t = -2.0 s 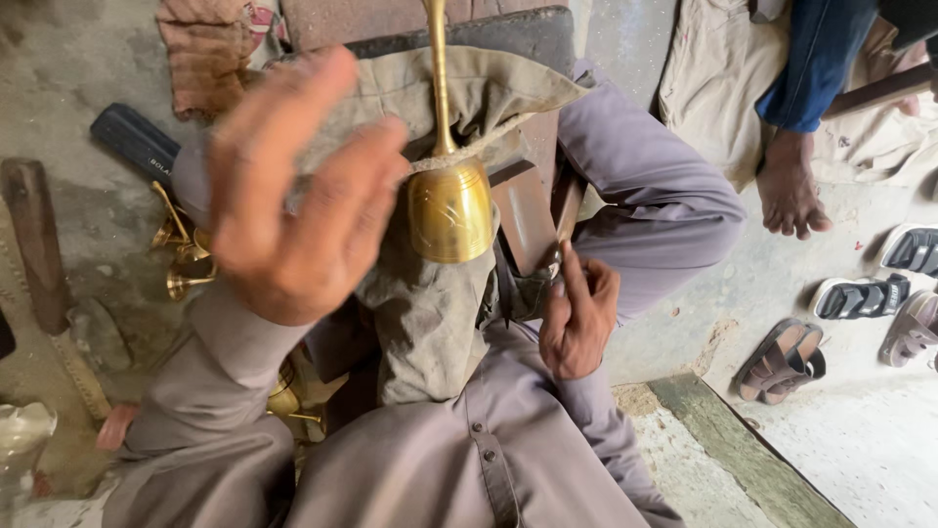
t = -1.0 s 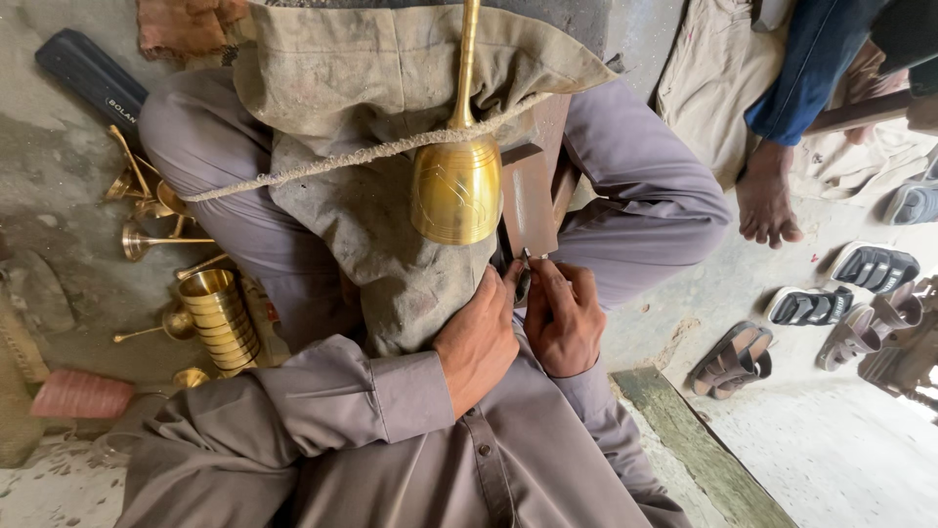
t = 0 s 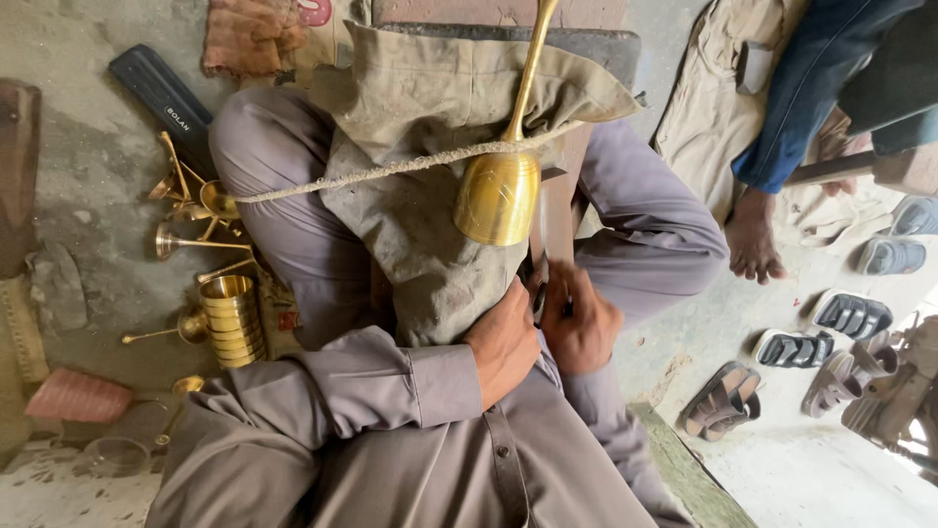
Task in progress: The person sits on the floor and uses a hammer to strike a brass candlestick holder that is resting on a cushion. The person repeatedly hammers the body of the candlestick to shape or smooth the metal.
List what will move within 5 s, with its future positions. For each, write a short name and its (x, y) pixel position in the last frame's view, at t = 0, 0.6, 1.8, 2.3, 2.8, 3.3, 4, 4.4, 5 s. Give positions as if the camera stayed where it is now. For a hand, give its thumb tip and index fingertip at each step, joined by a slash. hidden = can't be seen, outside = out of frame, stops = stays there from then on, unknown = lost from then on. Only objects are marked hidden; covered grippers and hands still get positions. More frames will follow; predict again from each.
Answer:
small engraving chisel with wooden handle: (561, 293) (563, 295) (564, 306) (566, 299) (576, 297) (551, 310) (565, 287) (571, 274) (562, 312)
left hand: (517, 347)/(504, 325) (515, 345)/(508, 319) (526, 340)/(514, 323) (524, 342)/(513, 328) (526, 343)/(519, 318) (524, 348)/(526, 311) (526, 347)/(516, 332) (527, 345)/(519, 328) (532, 346)/(531, 321)
right hand: (554, 273)/(554, 263) (560, 271)/(558, 263) (559, 276)/(560, 273) (562, 268)/(561, 262) (556, 285)/(574, 267) (550, 307)/(557, 285) (565, 270)/(564, 252) (570, 255)/(568, 240) (562, 283)/(562, 269)

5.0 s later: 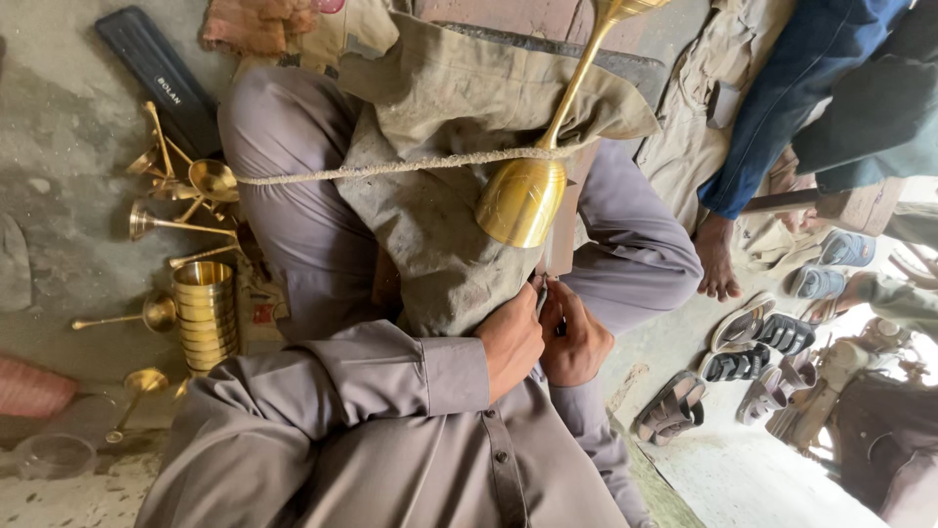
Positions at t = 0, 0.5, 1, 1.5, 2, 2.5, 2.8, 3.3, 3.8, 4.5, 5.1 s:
small engraving chisel with wooden handle: (555, 312) (566, 305) (572, 282) (570, 257) (568, 271) (565, 295) (570, 259) (576, 259) (554, 303) (552, 307) (558, 311)
right hand: (557, 284)/(558, 271) (564, 275)/(564, 263) (564, 251)/(562, 241) (565, 240)/(564, 231) (560, 244)/(560, 236) (557, 264)/(556, 254) (566, 241)/(563, 228) (566, 229)/(570, 218) (549, 302)/(558, 279) (546, 299)/(552, 280) (552, 291)/(558, 284)

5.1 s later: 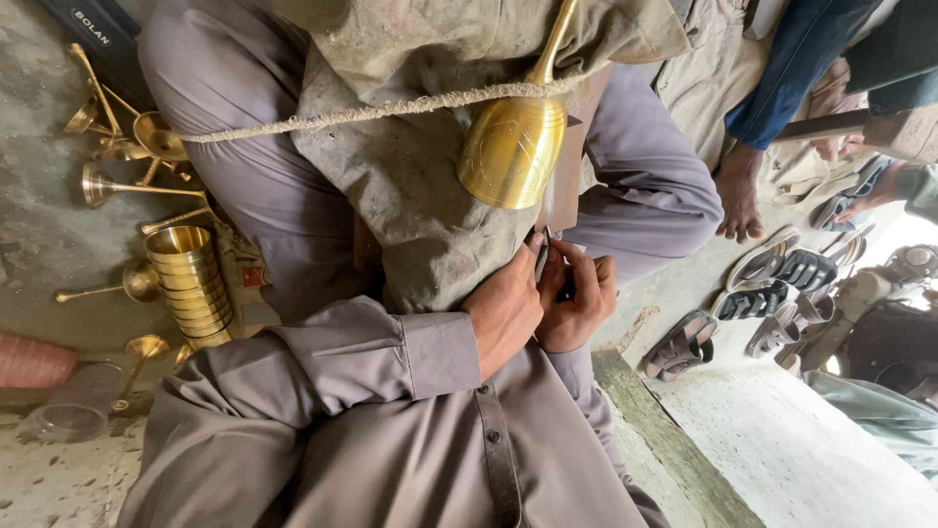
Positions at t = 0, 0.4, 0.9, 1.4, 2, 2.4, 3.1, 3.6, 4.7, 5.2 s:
small engraving chisel with wooden handle: (561, 271) (563, 269) (568, 261) (578, 242) (576, 238) (585, 219) (572, 269) (574, 265) (585, 215) (588, 220)
left hand: (518, 314)/(521, 271) (518, 311)/(510, 285) (517, 308)/(507, 286) (519, 308)/(503, 292) stops
right hand: (556, 249)/(562, 241) (560, 244)/(563, 233) (562, 234)/(565, 222) (570, 212)/(571, 205) (572, 210)/(574, 200) (578, 194)/(581, 186) (563, 242)/(567, 233) (564, 237)/(564, 228) (579, 194)/(582, 184) (579, 192)/(586, 180)

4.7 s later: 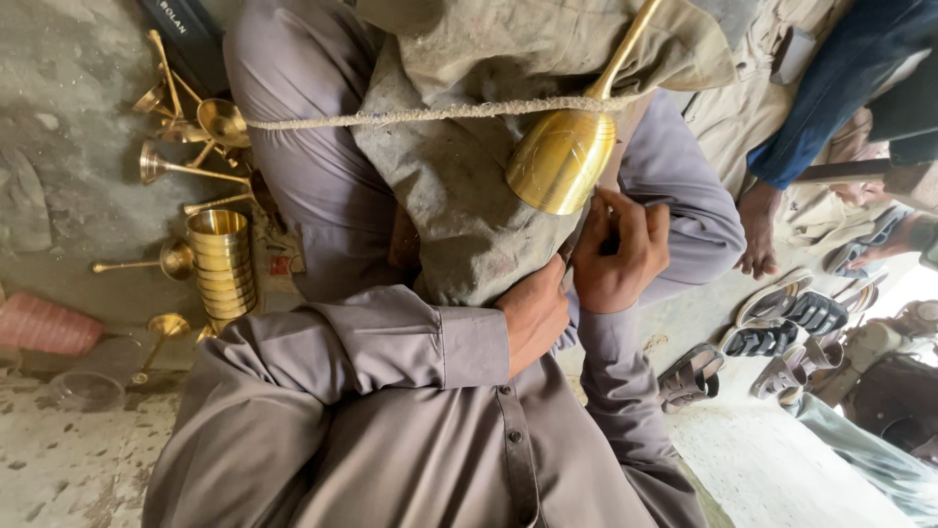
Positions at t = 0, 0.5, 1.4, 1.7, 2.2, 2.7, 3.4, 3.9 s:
small engraving chisel with wooden handle: (608, 232) (610, 236) (573, 270) (598, 250) (595, 254) (588, 274) (604, 224) (593, 253)
right hand: (603, 211)/(607, 201) (604, 209)/(612, 198) (574, 270)/(586, 244) (599, 224)/(603, 209) (589, 226)/(591, 212) (584, 245)/(588, 232) (599, 201)/(600, 192) (588, 225)/(587, 217)

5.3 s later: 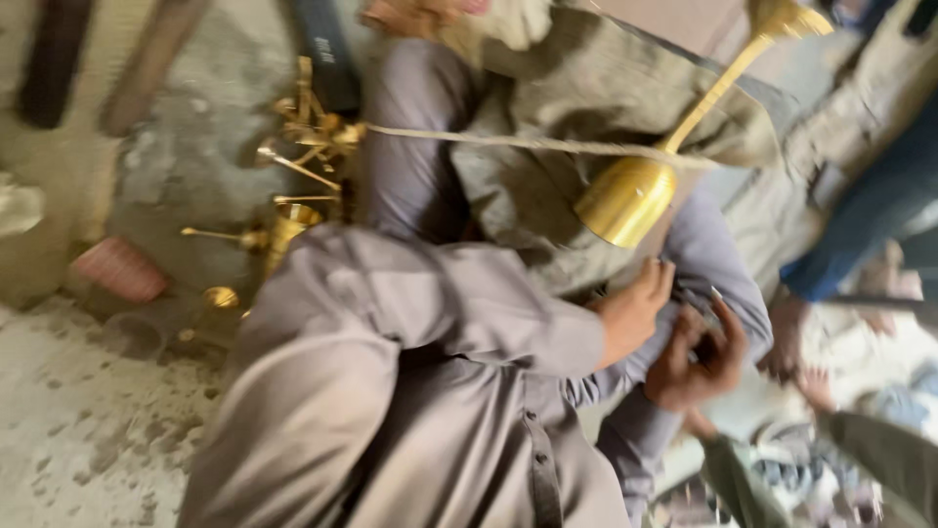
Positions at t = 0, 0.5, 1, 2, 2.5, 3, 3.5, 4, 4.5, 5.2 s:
small engraving chisel with wooden handle: (709, 326) (712, 361) (739, 355) (580, 382) (567, 190) (691, 135) (761, 150) (749, 151) (697, 158) (630, 197)
brown rectangular sharpening stone: (652, 246) (683, 240) outside (210, 217) hidden hidden hidden hidden hidden hidden
flat wooden mallet stick: hidden hidden hidden (728, 300) (639, 241) (739, 329) (903, 205) outside (871, 151) (727, 306)
left hand: (636, 326)/(650, 293) (674, 297)/(692, 283) (359, 13)/outside (593, 386)/(596, 354) (595, 212)/(579, 166) (711, 191)/(696, 121) (748, 202)/(769, 131) (745, 200)/(746, 139) (722, 193)/(691, 152) (668, 218)/(660, 205)
right hand: (693, 308)/(716, 297) (704, 347)/(727, 335) (747, 340)/(778, 323) (637, 384)/(653, 365) (620, 232)/(687, 230) (671, 349)/(695, 329) (866, 281)/(925, 227) outside outside (896, 335)/outside

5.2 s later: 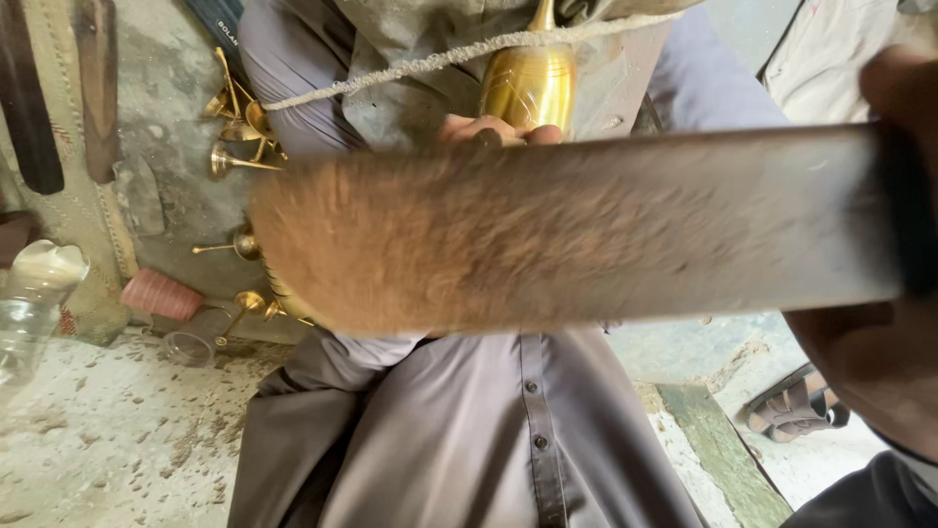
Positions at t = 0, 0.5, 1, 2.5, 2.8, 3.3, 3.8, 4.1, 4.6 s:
small engraving chisel with wooden handle: (490, 141) (548, 79) (604, 82) (619, 146) (528, 93) (546, 104) (563, 114) (652, 85) (704, 163)
flat wooden mallet stick: (616, 227) (839, 125) hidden (770, 229) (875, 229) (756, 147) (806, 98) (928, 104) (788, 229)
left hand: (543, 151)/(519, 141) (575, 128)/(553, 73) (613, 136)/(599, 72) (602, 156)/(645, 125) (574, 124)/(541, 75) (536, 152)/(522, 131) (591, 134)/(559, 115) (637, 144)/(650, 76) (661, 149)/(701, 142)
right hand: (862, 219)/(890, 146) (875, 209)/(898, 146) (874, 186)/(898, 122) (798, 278)/(825, 253) (786, 278)/(849, 241) outside (932, 169)/outside (918, 192)/outside (740, 262)/(778, 237)

